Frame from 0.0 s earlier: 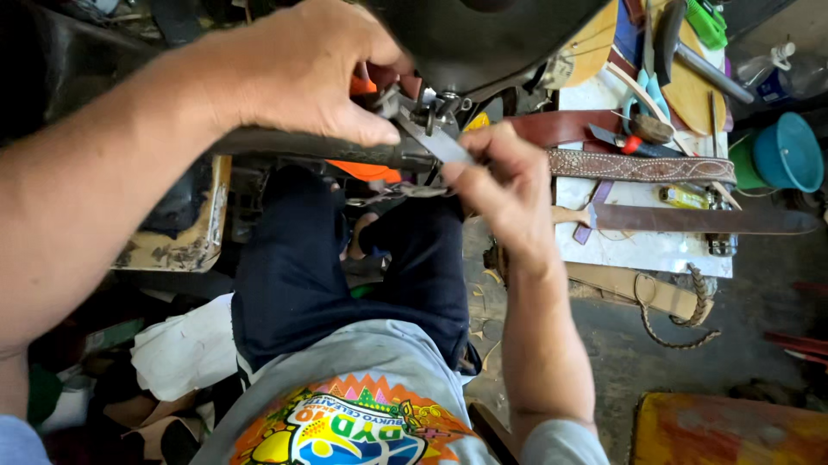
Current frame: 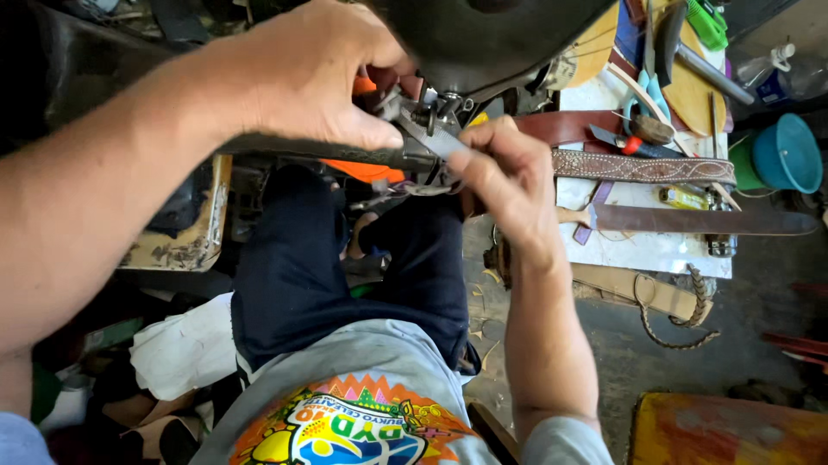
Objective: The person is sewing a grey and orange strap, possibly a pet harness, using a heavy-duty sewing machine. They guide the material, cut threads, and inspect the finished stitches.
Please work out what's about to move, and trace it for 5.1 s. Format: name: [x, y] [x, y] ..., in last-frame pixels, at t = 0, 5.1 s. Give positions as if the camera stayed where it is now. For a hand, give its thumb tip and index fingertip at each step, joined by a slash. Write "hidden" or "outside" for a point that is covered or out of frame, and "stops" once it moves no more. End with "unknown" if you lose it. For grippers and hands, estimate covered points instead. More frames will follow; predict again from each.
grey and orange pet harness: [395, 145] [389, 168]
right hand: [453, 161]/[460, 160] [453, 124]/[462, 146]

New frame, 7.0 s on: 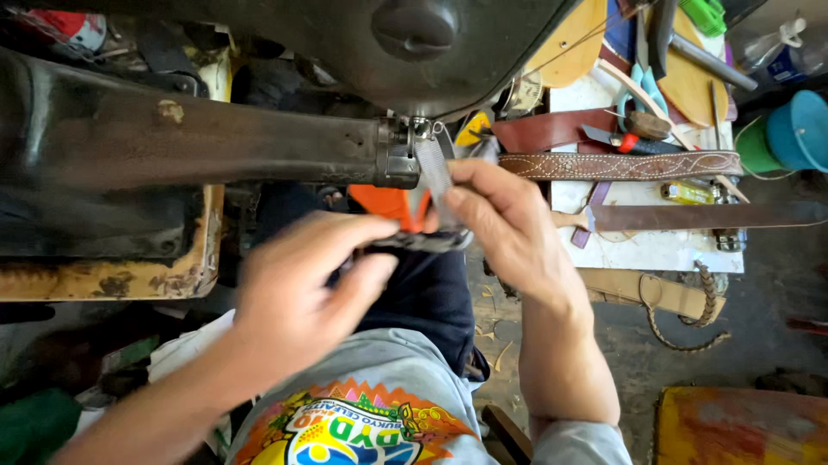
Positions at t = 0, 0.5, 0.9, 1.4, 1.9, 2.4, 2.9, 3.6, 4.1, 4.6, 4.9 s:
grey and orange pet harness: [411, 207] [412, 209] [412, 210] [426, 232] [426, 229] [451, 229] [465, 225] [466, 227] [458, 225] [468, 225] [458, 215]
left hand: [411, 258]/[404, 200] [390, 211]/[394, 164] [389, 193]/[393, 163] [396, 158]/[379, 166] [393, 162]/[381, 172] [408, 159]/[384, 168] [415, 146]/[372, 183] [404, 158]/[370, 191] [398, 162]/[380, 183] [402, 162]/[378, 183] [403, 158]/[377, 181]
right hand: [445, 192]/[423, 202] [468, 165]/[476, 135] [437, 160]/[440, 127] [454, 148]/[446, 138] [448, 132]/[434, 133] [460, 140]/[443, 142] [457, 125]/[457, 139] [462, 126]/[455, 137] [463, 138]/[453, 146] [466, 134]/[449, 115] [465, 125]/[455, 101]

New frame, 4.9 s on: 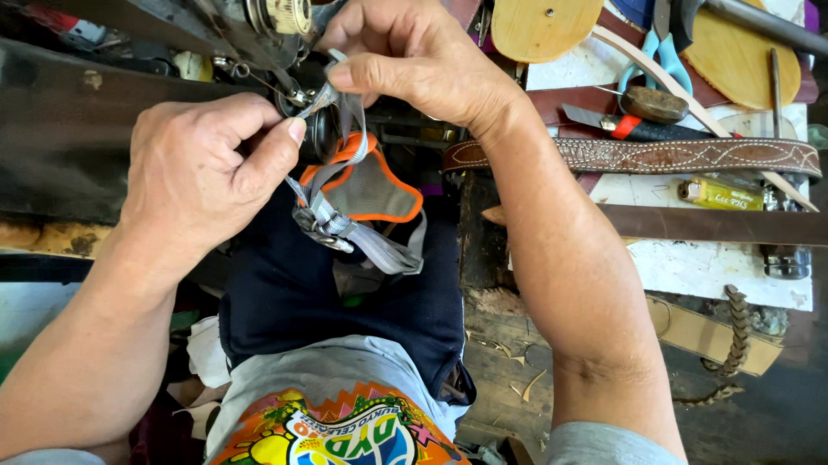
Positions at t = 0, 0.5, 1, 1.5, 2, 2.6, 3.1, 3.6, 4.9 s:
grey and orange pet harness: [357, 191] [369, 186] [347, 194] [327, 182] [344, 183] [344, 185] [299, 182] [340, 199] [355, 188]
left hand: [290, 124]/[265, 148] [291, 123]/[266, 146] [297, 118]/[258, 158] [295, 117]/[254, 157] [299, 114]/[255, 157] [299, 118]/[261, 152] [255, 111]/[256, 109] [289, 110]/[264, 131] [312, 120]/[267, 128]
right hand: [334, 80]/[330, 55] [337, 75]/[325, 62] [349, 123]/[351, 127] [337, 118]/[333, 112] [445, 226]/[445, 245] [367, 98]/[329, 40] [312, 110]/[311, 97] [318, 93]/[338, 110] [334, 101]/[327, 116]

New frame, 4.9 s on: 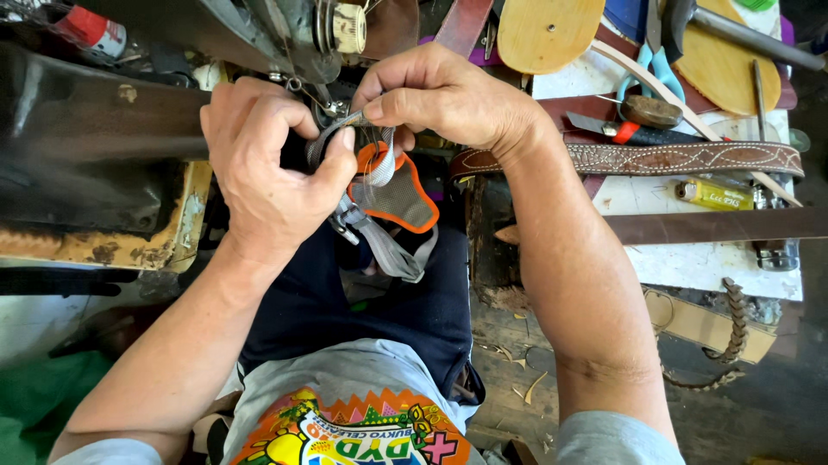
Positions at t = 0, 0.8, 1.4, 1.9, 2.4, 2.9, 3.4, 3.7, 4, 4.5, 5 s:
grey and orange pet harness: [384, 194] [347, 194] [332, 188] [332, 185] [335, 184] [331, 183] [337, 181] [337, 183] [332, 183] [329, 163] [334, 185]
left hand: [345, 131]/[305, 139] [321, 123]/[306, 133] stops
right hand: [366, 114]/[358, 127] [359, 160]/[355, 149] [355, 144]/[347, 143] [354, 143]/[346, 154] [353, 140]/[346, 143] [356, 143]/[350, 151] [358, 142]/[347, 143] [362, 132]/[351, 140] [358, 143]/[352, 148] [351, 165]/[348, 172] [355, 133]/[348, 136]

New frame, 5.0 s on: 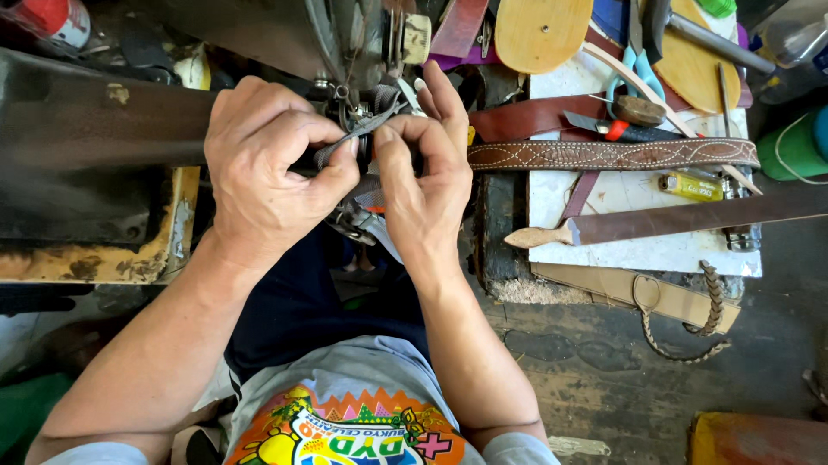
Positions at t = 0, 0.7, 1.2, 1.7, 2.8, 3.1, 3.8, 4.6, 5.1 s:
grey and orange pet harness: [366, 187] [359, 191] [364, 190] [359, 169] [371, 186] [369, 189] [373, 188] [373, 186] [379, 183]
right hand: [388, 135]/[380, 137] [383, 157]/[376, 152] [385, 138]/[379, 140] [383, 141]/[395, 138] [399, 148]/[392, 153] [377, 138]/[376, 138] [390, 135]/[382, 136] [392, 132]/[383, 134] [410, 153]/[397, 150]

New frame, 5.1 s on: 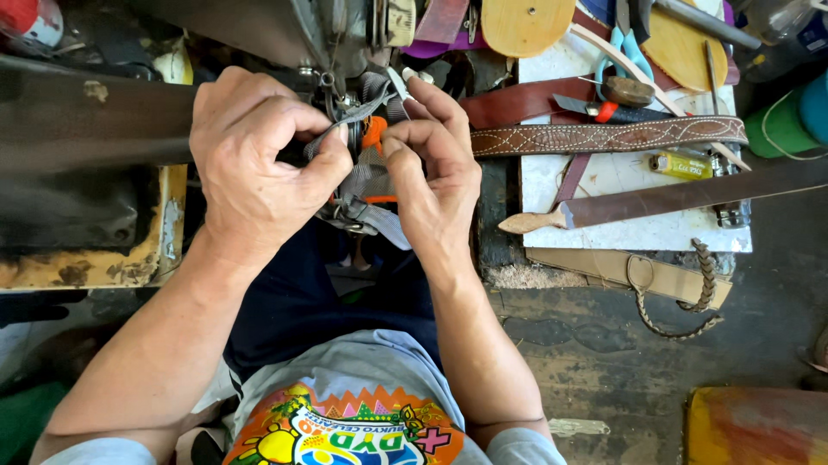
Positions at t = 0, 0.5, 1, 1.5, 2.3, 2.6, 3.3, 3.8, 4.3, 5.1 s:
grey and orange pet harness: [366, 178] [386, 168] [384, 168] [378, 171] [370, 171] stops
wooden-handled awl: [626, 90] [579, 103] [522, 118] [453, 137] [437, 130] [425, 131] [425, 131] [412, 124] [420, 117] [419, 119]
right hand: [396, 147]/[383, 144] [620, 63]/[612, 58] [609, 74]/[577, 52] [435, 147]/[465, 114] [429, 137]/[450, 111] [417, 143]/[436, 113] [417, 141]/[437, 109] [406, 136]/[425, 99] [413, 132]/[425, 97] [412, 131]/[425, 99]

